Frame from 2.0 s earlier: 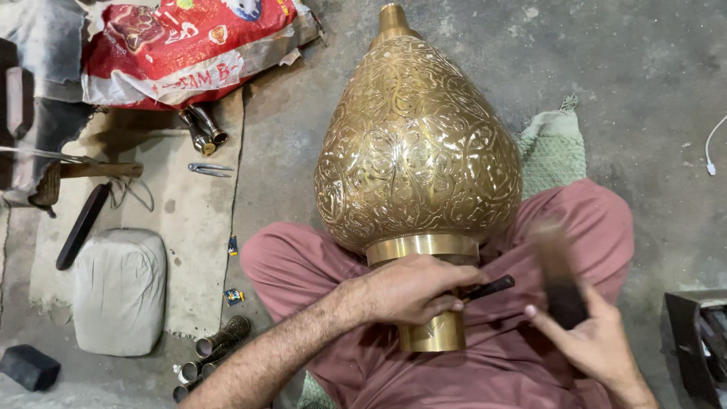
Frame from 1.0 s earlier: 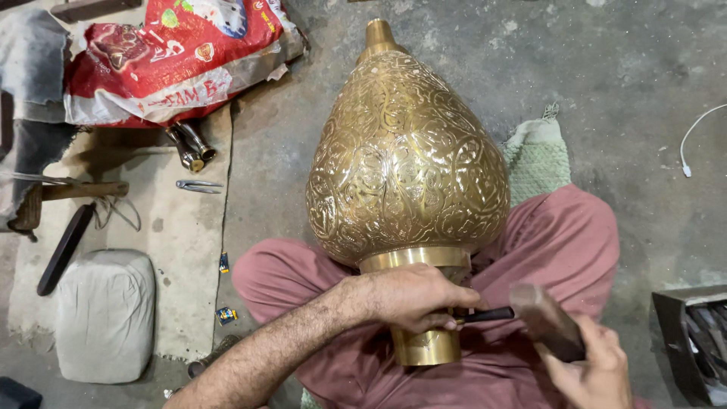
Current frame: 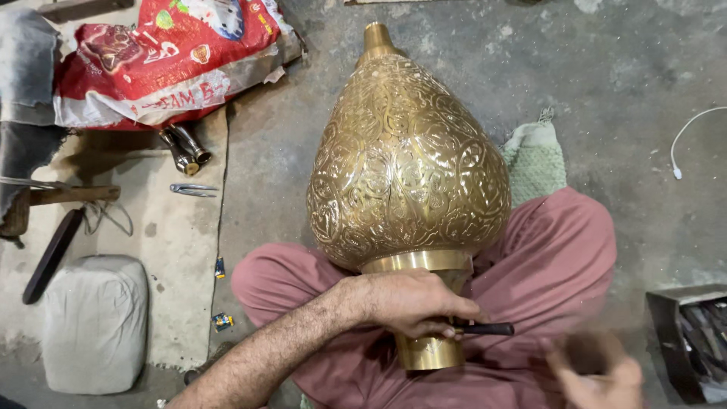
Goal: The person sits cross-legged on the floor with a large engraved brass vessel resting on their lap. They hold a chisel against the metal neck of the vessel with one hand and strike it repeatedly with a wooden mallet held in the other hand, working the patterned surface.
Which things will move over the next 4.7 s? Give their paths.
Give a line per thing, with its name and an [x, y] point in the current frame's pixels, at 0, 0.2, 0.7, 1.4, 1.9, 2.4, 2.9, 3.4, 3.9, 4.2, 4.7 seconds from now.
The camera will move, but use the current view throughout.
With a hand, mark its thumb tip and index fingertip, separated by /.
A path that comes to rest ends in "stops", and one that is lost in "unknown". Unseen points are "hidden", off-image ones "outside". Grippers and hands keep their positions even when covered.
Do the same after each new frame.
dark wooden mallet: [588, 350] [622, 343] [559, 345] [547, 360] [615, 344] [573, 232] [509, 228] [587, 188] [596, 218] [602, 209] [588, 209]
small dark metal chisel: [483, 328] [481, 333] [474, 334] [461, 345] [422, 274] [422, 272] [435, 265] stops
left hand: [452, 342]/[485, 322] [450, 345]/[482, 325] [444, 343]/[478, 325] [425, 340]/[473, 340] [416, 301]/[433, 267] [421, 298]/[424, 259] [427, 289]/[436, 257] stops
right hand: [553, 346]/[576, 335] [555, 345]/[575, 331] [553, 342]/[578, 326] [548, 330]/[569, 319] [543, 319]/[567, 305] [533, 284]/[542, 270] [529, 265]/[529, 232] [535, 250]/[538, 230] [547, 252]/[559, 237] [547, 253]/[554, 241] [543, 253]/[551, 241]

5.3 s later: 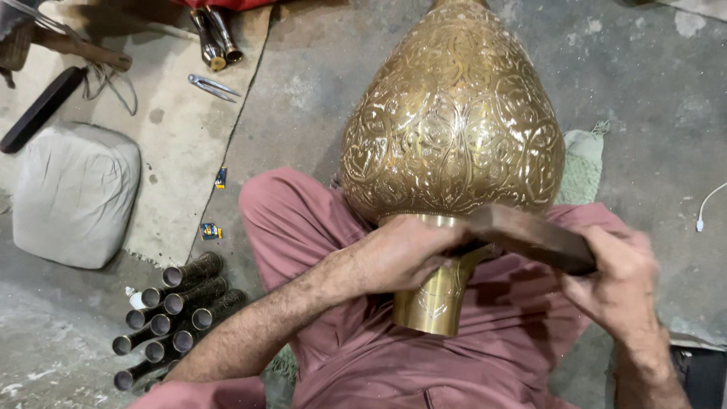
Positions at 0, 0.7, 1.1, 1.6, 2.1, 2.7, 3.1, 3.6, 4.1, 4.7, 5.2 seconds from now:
dark wooden mallet: [540, 241] [569, 229] [590, 224] [545, 233] [581, 211] [554, 219] [536, 218] [536, 204] [517, 205] [490, 162] [485, 202]
small dark metal chisel: [463, 248] [464, 240] [465, 238] [461, 238] [458, 238] [452, 237] [447, 238] [438, 236] [427, 236] [422, 238] [422, 239]
left hand: [454, 265]/[467, 241] [449, 262]/[471, 224] [447, 261]/[467, 226] [447, 263]/[464, 227] [442, 261]/[460, 225] [438, 261]/[452, 226] [436, 264]/[445, 229] [430, 263]/[436, 228] [425, 264]/[424, 225] [423, 266]/[422, 231] [421, 266]/[421, 232]
right hand: [555, 257]/[561, 241] [558, 261]/[569, 230] [553, 257]/[564, 232] [560, 254]/[564, 223] [565, 258]/[564, 212] [552, 252]/[557, 217] [552, 249]/[559, 218] [554, 239]/[568, 216] [559, 226]/[561, 197] [534, 203]/[545, 184] [535, 211]/[541, 191]

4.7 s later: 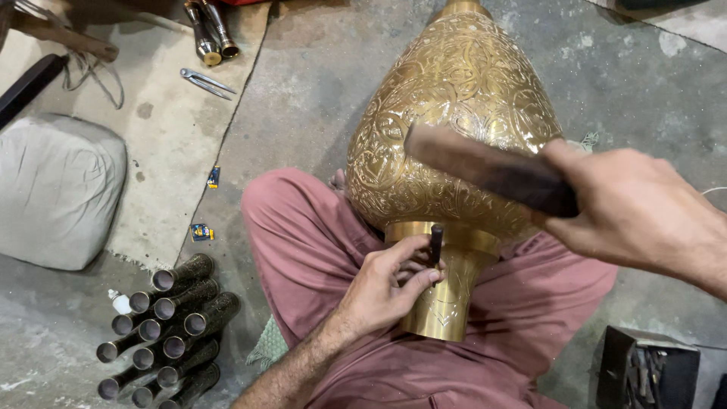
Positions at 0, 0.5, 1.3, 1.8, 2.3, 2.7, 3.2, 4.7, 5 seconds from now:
dark wooden mallet: [505, 174] [498, 212] [477, 186] [495, 213] [474, 204] [497, 208] [546, 203] [528, 206] [514, 201]
small dark metal chisel: [435, 248] [435, 249] [420, 251] [413, 257] [409, 262] [407, 268] [446, 244] [441, 246] [439, 243]
left hand: [437, 276]/[435, 240] [434, 275]/[433, 241] [429, 277]/[420, 248] [425, 279]/[413, 258] [425, 282]/[412, 262] [421, 286]/[409, 266] [453, 262]/[449, 238] [453, 264]/[439, 242] [453, 263]/[438, 249]
right hand: [549, 216]/[558, 197] [548, 223]/[553, 204] [534, 213]/[521, 195] [505, 214]/[511, 189] [477, 218]/[481, 185] [504, 206]/[492, 185] [587, 227]/[589, 200] [569, 211]/[552, 190] [559, 207]/[544, 184]

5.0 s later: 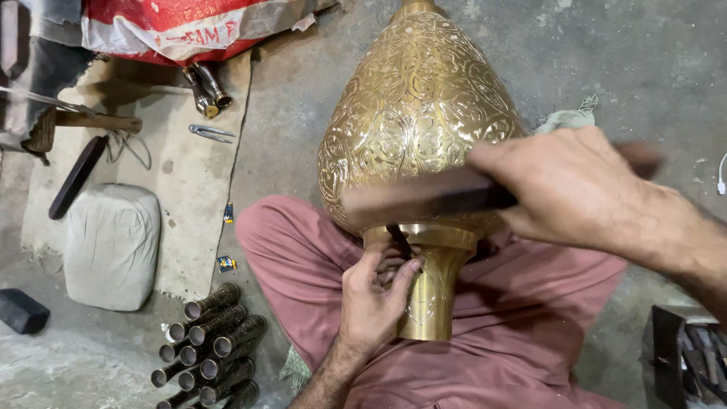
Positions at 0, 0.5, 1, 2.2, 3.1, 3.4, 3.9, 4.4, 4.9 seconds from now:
dark wooden mallet: [460, 191] [453, 166] [455, 168] [464, 190] [464, 187] [469, 192] [477, 202] [471, 197] [465, 178]
small dark metal chisel: [402, 244] [406, 247] [406, 247] [408, 246] [416, 250] [415, 248] [415, 255] [413, 247] [418, 248]
right hand: [505, 189]/[487, 169] [502, 191]/[496, 169] [511, 190]/[501, 170] [507, 195]/[486, 170] [498, 205]/[487, 180] [526, 198]/[504, 182] [518, 197]/[501, 179] [523, 196]/[498, 177] [510, 201]/[499, 181]

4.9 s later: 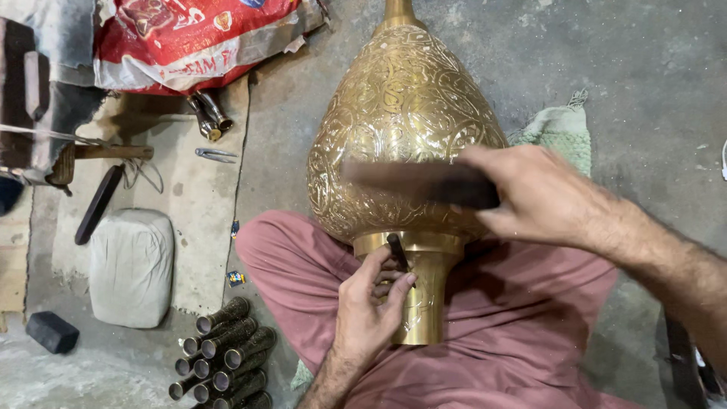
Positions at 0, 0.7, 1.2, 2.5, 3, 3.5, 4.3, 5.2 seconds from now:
dark wooden mallet: [437, 184] [448, 172] [467, 216] [502, 239] [561, 260] [538, 296] [577, 307] [543, 330]
small dark metal chisel: [400, 254] [408, 255] [418, 256] [448, 261] [458, 272] [464, 285] [465, 301] [453, 312]
left hand: [407, 278]/[391, 249] [417, 278]/[400, 243] [423, 279]/[411, 247] [434, 289]/[442, 251] [437, 294]/[461, 260] [435, 300]/[468, 274] [434, 314]/[471, 294] [423, 314]/[466, 304]
right hand: [482, 204]/[471, 185] [489, 215]/[475, 189] [500, 227]/[498, 212] [510, 266]/[513, 237] [523, 292]/[532, 282] [534, 315]/[547, 297] [542, 326]/[556, 306] [542, 332]/[561, 311]

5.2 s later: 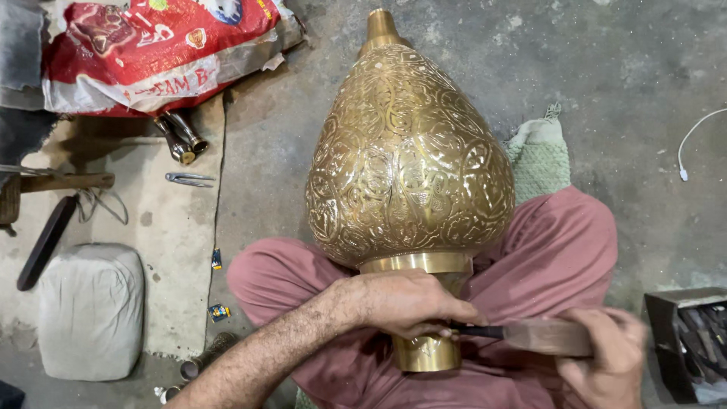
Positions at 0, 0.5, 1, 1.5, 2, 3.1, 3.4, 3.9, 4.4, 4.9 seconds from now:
dark wooden mallet: [554, 337] [559, 358] [594, 353] [650, 380] [573, 378] [472, 228] [413, 231] [432, 230] [513, 262] [509, 268]
small dark metal chisel: [475, 331] [471, 340] [474, 339] [471, 344] [469, 359] [385, 292] [382, 293] [370, 286] [445, 282] [403, 263]
left hand: [444, 335]/[487, 320] [440, 346]/[483, 333] [445, 348]/[483, 331] [435, 341]/[482, 335] [419, 345]/[477, 352] [400, 313]/[392, 291] [399, 314]/[389, 292] [386, 304]/[376, 283] [442, 313]/[444, 274] [410, 295]/[409, 261]
right hand: [553, 339]/[571, 317] [561, 346]/[583, 329] [556, 347]/[578, 326] [565, 343]/[581, 339] [558, 348]/[588, 333] [518, 248]/[507, 202] [463, 214]/[455, 202] [484, 234]/[460, 205] [511, 300]/[517, 264] [506, 301]/[517, 273]

